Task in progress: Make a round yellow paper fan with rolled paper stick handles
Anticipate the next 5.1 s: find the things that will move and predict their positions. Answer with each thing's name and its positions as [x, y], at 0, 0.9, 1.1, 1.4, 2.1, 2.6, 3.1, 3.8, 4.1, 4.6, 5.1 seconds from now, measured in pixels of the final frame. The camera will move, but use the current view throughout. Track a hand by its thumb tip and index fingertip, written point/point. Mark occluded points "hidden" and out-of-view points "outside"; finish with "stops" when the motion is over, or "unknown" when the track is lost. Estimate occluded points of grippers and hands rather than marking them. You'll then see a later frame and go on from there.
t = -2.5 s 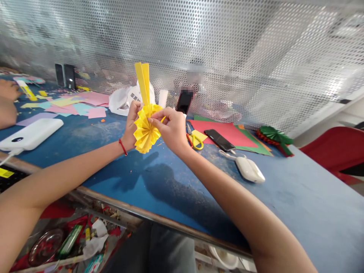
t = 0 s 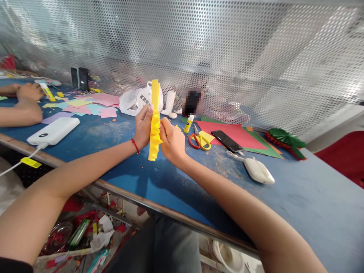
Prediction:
yellow pleated paper fan: [155, 134] [153, 133] [164, 126] [169, 124] [166, 124] [166, 135] [167, 134] [167, 137] stops
right hand: [156, 123]/[160, 132] [156, 125]/[163, 132] [169, 118]/[173, 125] [180, 109]/[181, 116] [175, 116]/[179, 117] [170, 120]/[172, 120] [174, 121]/[177, 121] [171, 120]/[172, 119] [170, 124]/[174, 121] stops

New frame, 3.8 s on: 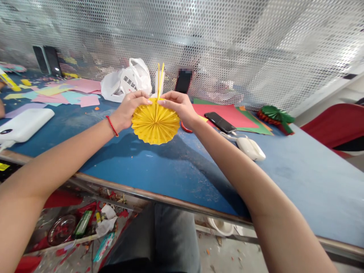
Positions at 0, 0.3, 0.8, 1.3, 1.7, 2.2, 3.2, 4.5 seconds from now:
yellow pleated paper fan: [156, 122] [156, 123] [156, 124] [155, 125] [156, 125] [156, 126] [150, 110] [266, 18]
left hand: [151, 104]/[147, 101] [153, 105]/[147, 103] [152, 105]/[146, 103] [152, 106]/[144, 104] [154, 107]/[151, 105] [162, 108]/[153, 109] [146, 91]/[132, 87] [128, 88]/[143, 102]
right hand: [158, 102]/[160, 101] [158, 106]/[163, 104] [159, 107]/[163, 105] [160, 108]/[163, 105] [158, 107]/[162, 105] [156, 110]/[160, 106] [161, 95]/[164, 88] [251, 71]/[236, 78]

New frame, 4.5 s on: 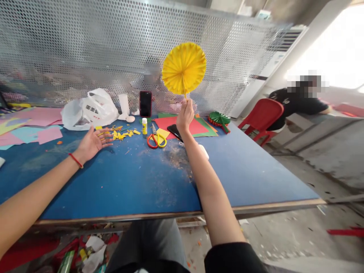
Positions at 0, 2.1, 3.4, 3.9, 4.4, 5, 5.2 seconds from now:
yellow pleated paper fan: [184, 69] hidden [228, 73] [220, 113] [214, 112] stops
smartphone in a red case: [146, 103] [146, 103] [146, 103] [146, 103] [146, 103] [161, 100] [170, 100]
right hand: [186, 101]/[179, 104] [98, 198]/[111, 202] [234, 96]/[232, 97] [232, 121]/[232, 122] [174, 101]/[176, 99] [152, 107]/[164, 104] [161, 109]/[173, 105]

